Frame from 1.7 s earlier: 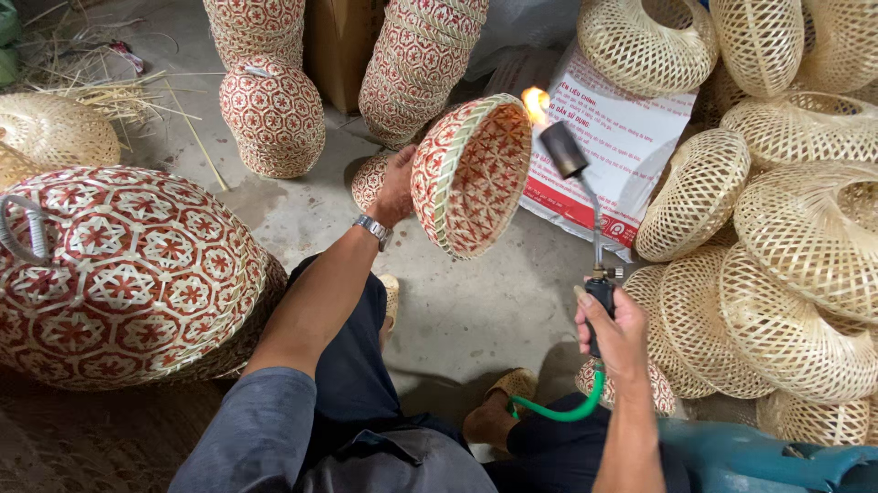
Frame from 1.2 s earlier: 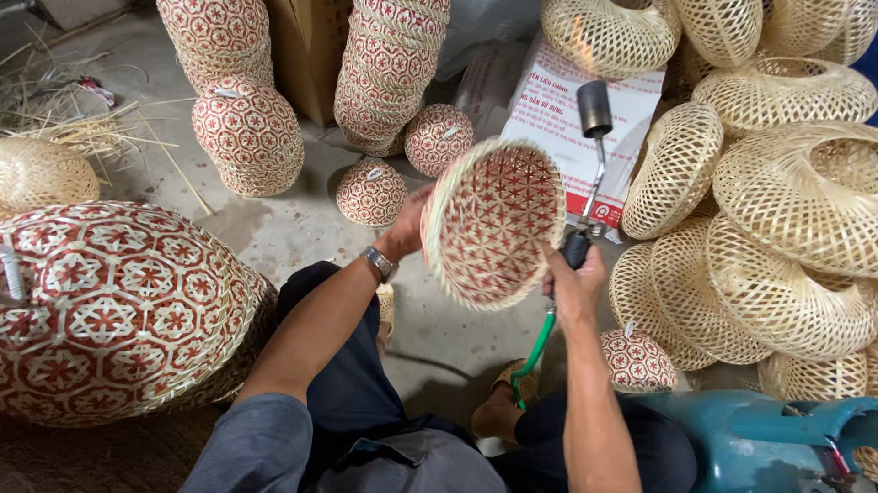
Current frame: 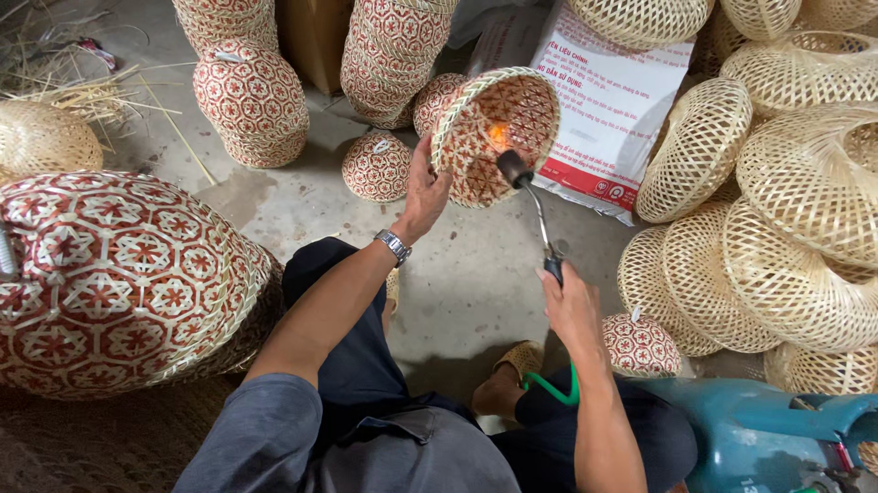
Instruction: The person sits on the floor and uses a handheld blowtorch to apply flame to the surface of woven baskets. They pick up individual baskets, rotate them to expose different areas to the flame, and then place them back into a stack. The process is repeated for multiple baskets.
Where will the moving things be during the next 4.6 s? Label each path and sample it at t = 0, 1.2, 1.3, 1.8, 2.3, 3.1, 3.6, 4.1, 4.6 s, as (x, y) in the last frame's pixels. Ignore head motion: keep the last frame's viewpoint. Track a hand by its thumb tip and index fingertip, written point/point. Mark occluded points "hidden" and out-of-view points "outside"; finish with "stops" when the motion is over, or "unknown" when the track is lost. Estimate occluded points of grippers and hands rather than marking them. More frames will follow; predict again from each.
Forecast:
gas blowtorch with black handle: (545, 236) (569, 235) (580, 232) (574, 223) (583, 221) (634, 263) (591, 258) (591, 257) (567, 268)
red-patterned woven dome basket: (495, 137) (480, 137) (481, 140) (491, 168) (499, 187) (466, 245) (461, 175) (456, 149) (453, 131)
left hand: (446, 172)/(429, 133) (436, 161)/(422, 133) (440, 160)/(427, 134) (448, 171)/(443, 169) (457, 180)/(437, 143) (466, 250)/(465, 236) (430, 143)/(431, 157) (402, 118)/(411, 126) (390, 114)/(403, 107)
right hand: (538, 272)/(547, 279) (569, 281)/(569, 282) (572, 276)/(572, 279) (569, 267)/(567, 267) (573, 271)/(570, 271) (621, 303)/(614, 311) (595, 304)/(591, 320) (599, 309)/(591, 316) (583, 313)/(574, 320)

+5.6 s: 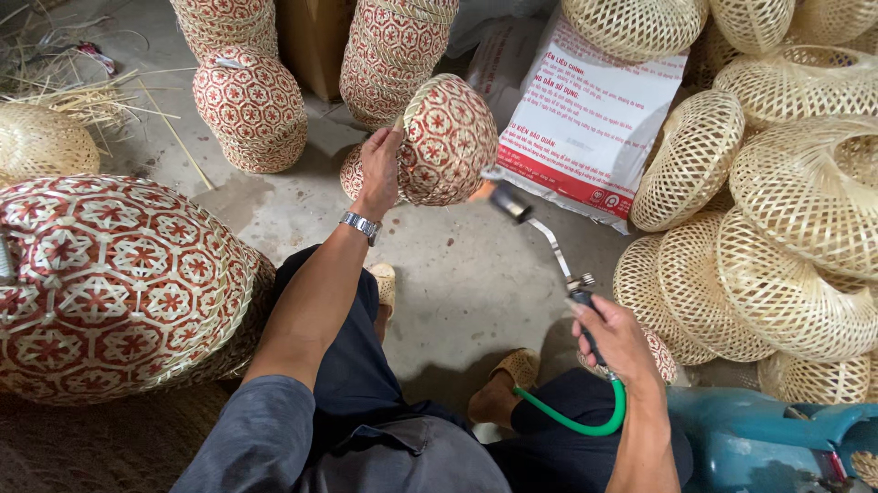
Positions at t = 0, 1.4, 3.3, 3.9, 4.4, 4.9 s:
gas blowtorch with black handle: (562, 263) (604, 240) hidden (625, 238) (657, 256) (642, 255)
red-patterned woven dome basket: (446, 140) (457, 146) outside stops
red-patterned woven dome basket: (365, 173) (365, 173) (365, 173) (365, 173) (368, 166) (375, 189)
left hand: (399, 129)/(403, 136) (401, 132)/(418, 131) (221, 294)/(74, 333) (473, 244)/(460, 225) (385, 172)/(369, 145) (384, 186)/(379, 179)
right hand: (577, 309)/(569, 314) (616, 278)/(607, 283) unknown

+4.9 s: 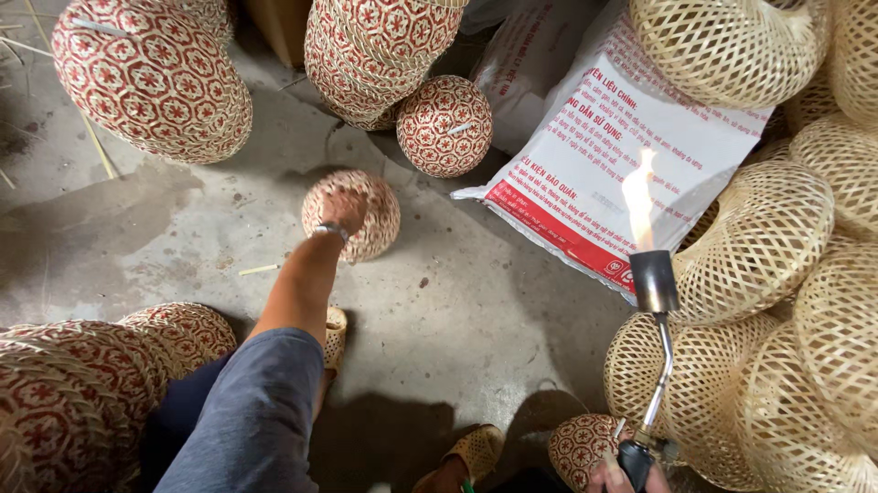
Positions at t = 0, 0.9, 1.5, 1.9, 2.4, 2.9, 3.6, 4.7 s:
gas blowtorch with black handle: (662, 427) (623, 475) (574, 478) (605, 480) outside outside outside outside
red-patterned woven dome basket: (351, 215) (459, 226) (409, 259) (422, 282) (442, 184) (429, 209) (452, 226) (439, 230)
left hand: (365, 206)/(360, 194) (389, 184)/(387, 177) (345, 183)/(352, 183) (369, 189)/(387, 200) (348, 185)/(376, 166) (341, 197)/(373, 181) (351, 177)/(374, 167) (360, 195)/(395, 182)

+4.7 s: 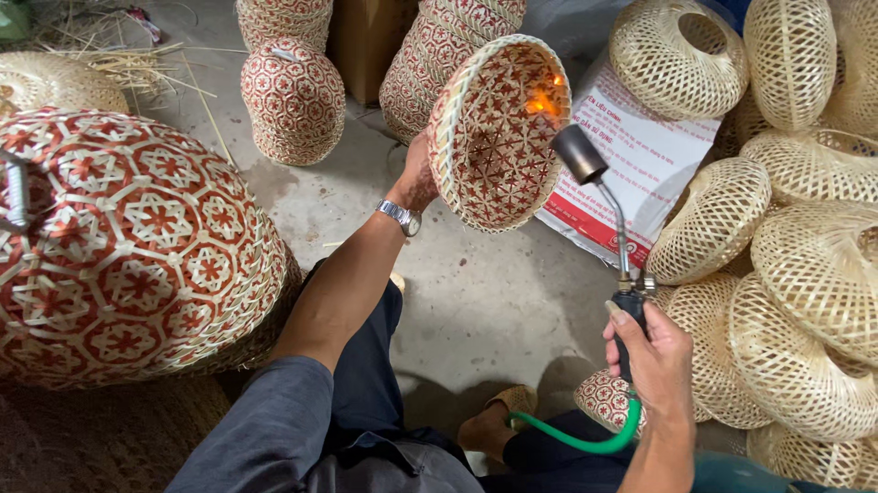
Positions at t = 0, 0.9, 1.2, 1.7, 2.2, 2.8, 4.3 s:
gas blowtorch with black handle: (623, 255) (695, 214) (673, 232) (597, 257) (601, 256) (618, 264) (688, 239)
red-patterned woven dome basket: (499, 133) (561, 247) (545, 224) (500, 177) (513, 178) (494, 160) (578, 230)
left hand: (445, 124)/(468, 114) (511, 198)/(520, 189) (497, 191)/(504, 191) (473, 170)/(464, 138) (470, 167)/(468, 144) (447, 144)/(460, 109) (521, 207)/(506, 185)
right hand: (616, 303)/(611, 308) (624, 262)/(647, 265) (641, 276)/(635, 287) (584, 309)/(582, 312) (583, 307)/(585, 319) (616, 318)/(615, 332) (624, 271)/(642, 283)

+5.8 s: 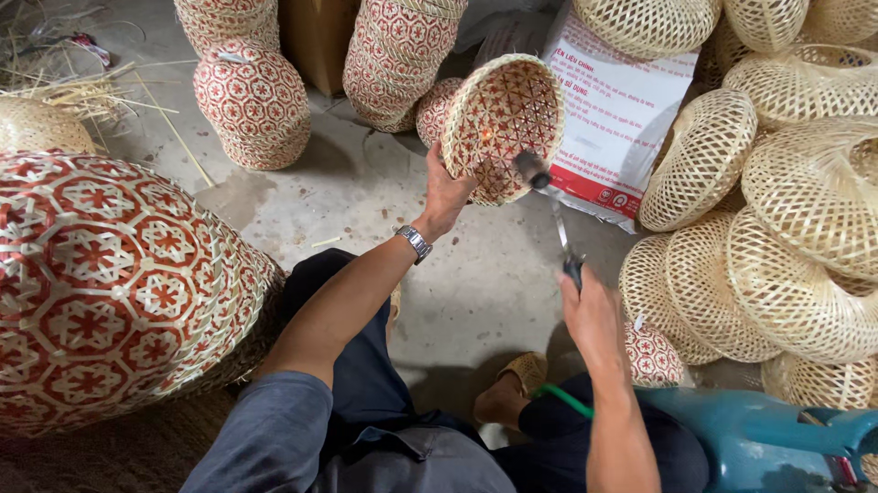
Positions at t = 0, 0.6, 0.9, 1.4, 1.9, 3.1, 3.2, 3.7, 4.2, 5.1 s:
gas blowtorch with black handle: (562, 233) (635, 257) (605, 256) (585, 232) (602, 252) (586, 268) (588, 265) (562, 264) (577, 249) (574, 254)
red-patterned woven dome basket: (502, 130) (491, 131) (493, 126) (500, 144) (484, 138) (458, 181) (456, 187) (449, 155) (453, 164) (451, 122)
left hand: (473, 176)/(445, 141) (444, 153)/(430, 155) (452, 163)/(428, 144) (455, 173)/(436, 137) (426, 140)/(423, 124) (437, 140)/(465, 119) (438, 143)/(460, 119) (444, 145)/(434, 126) (437, 138)/(445, 141) (385, 105)/(395, 94)
right hand: (558, 273)/(572, 270) (616, 307)/(612, 319) (595, 310)/(589, 308) (577, 279)/(572, 276) (606, 298)/(599, 310) (603, 317)/(593, 320) (602, 317)/(594, 319) (576, 309)/(567, 317) (590, 293)/(581, 299) (593, 309)/(583, 314)

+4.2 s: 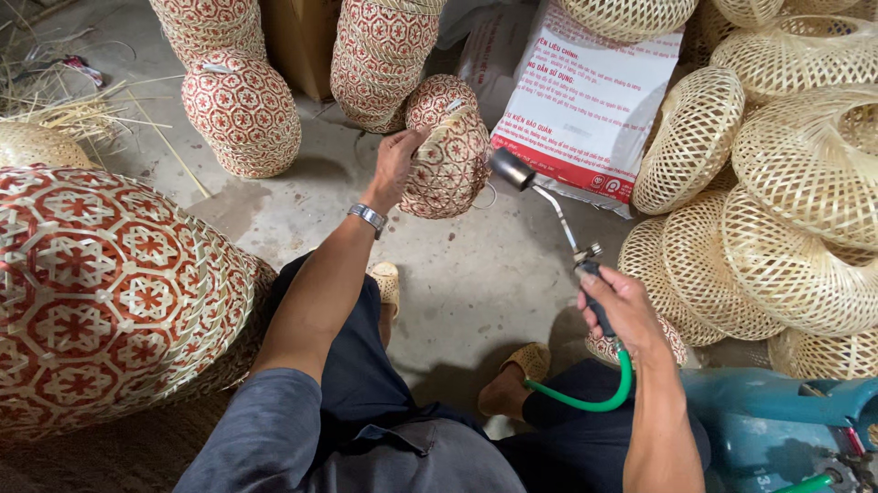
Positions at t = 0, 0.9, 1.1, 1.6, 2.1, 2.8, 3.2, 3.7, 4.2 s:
gas blowtorch with black handle: (569, 236) (567, 241) (565, 244) (572, 242) (545, 247) (582, 218) (558, 257) (563, 253) (575, 207)
red-patterned woven dome basket: (442, 162) (436, 120) (436, 123) (442, 122) (432, 125) (440, 145) (456, 119) (435, 123) (157, 25)
left hand: (424, 137)/(432, 140) (370, 108)/(378, 96) (377, 106)/(382, 105) (372, 116)/(386, 99) (379, 116)/(387, 106) (413, 115)/(421, 117) (390, 107)/(404, 95) (393, 108)/(395, 107) (129, 178)/(124, 147)
right hand: (586, 278)/(577, 285) (589, 294)/(580, 300) (589, 292)/(581, 299) (593, 290)/(584, 293) (569, 297)/(562, 304) (605, 268)/(595, 272) (585, 297)/(576, 302) (584, 296)/(580, 305) (568, 243)/(566, 249)

